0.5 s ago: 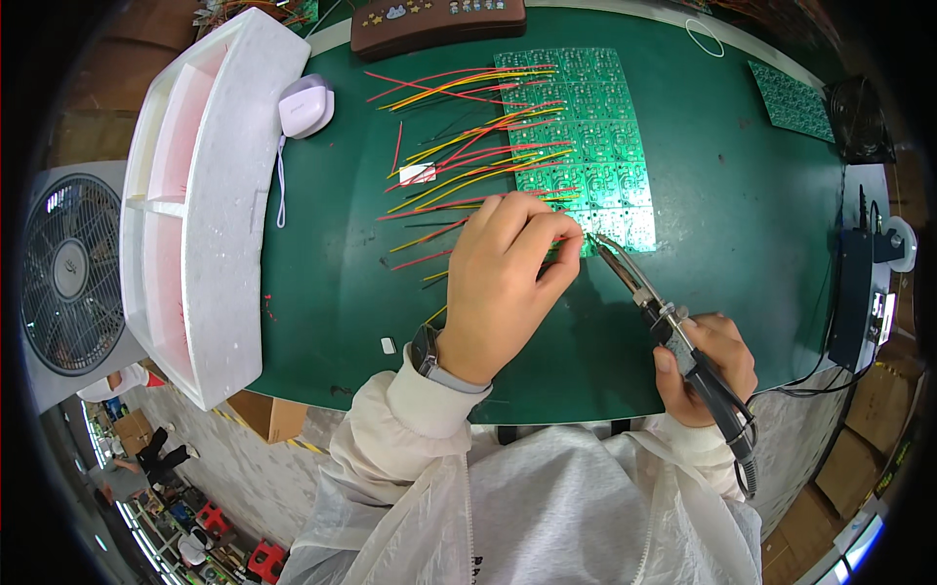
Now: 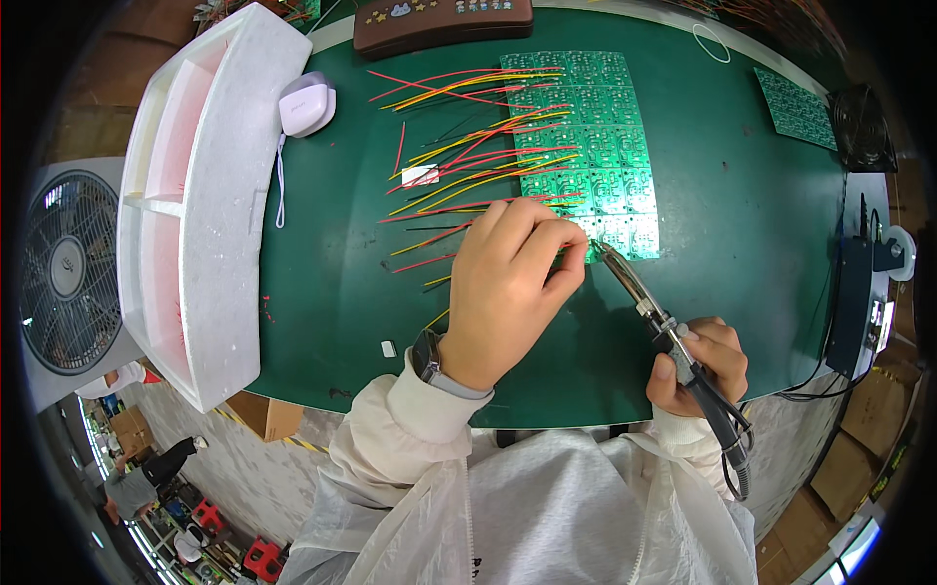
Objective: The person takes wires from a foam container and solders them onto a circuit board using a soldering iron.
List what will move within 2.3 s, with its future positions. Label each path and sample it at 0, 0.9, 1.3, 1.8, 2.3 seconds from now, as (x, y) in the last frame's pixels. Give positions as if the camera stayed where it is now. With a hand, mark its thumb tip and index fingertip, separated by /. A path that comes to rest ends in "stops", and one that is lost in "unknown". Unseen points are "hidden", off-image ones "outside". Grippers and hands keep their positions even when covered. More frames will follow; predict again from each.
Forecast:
soldering iron with solder feeder: (675, 345) (678, 343) (681, 339) (684, 340) (697, 331)
right hand: (652, 352)/(695, 334) (654, 352)/(698, 335) (657, 352)/(703, 332) (658, 352)/(703, 333) (674, 346)/(715, 327)

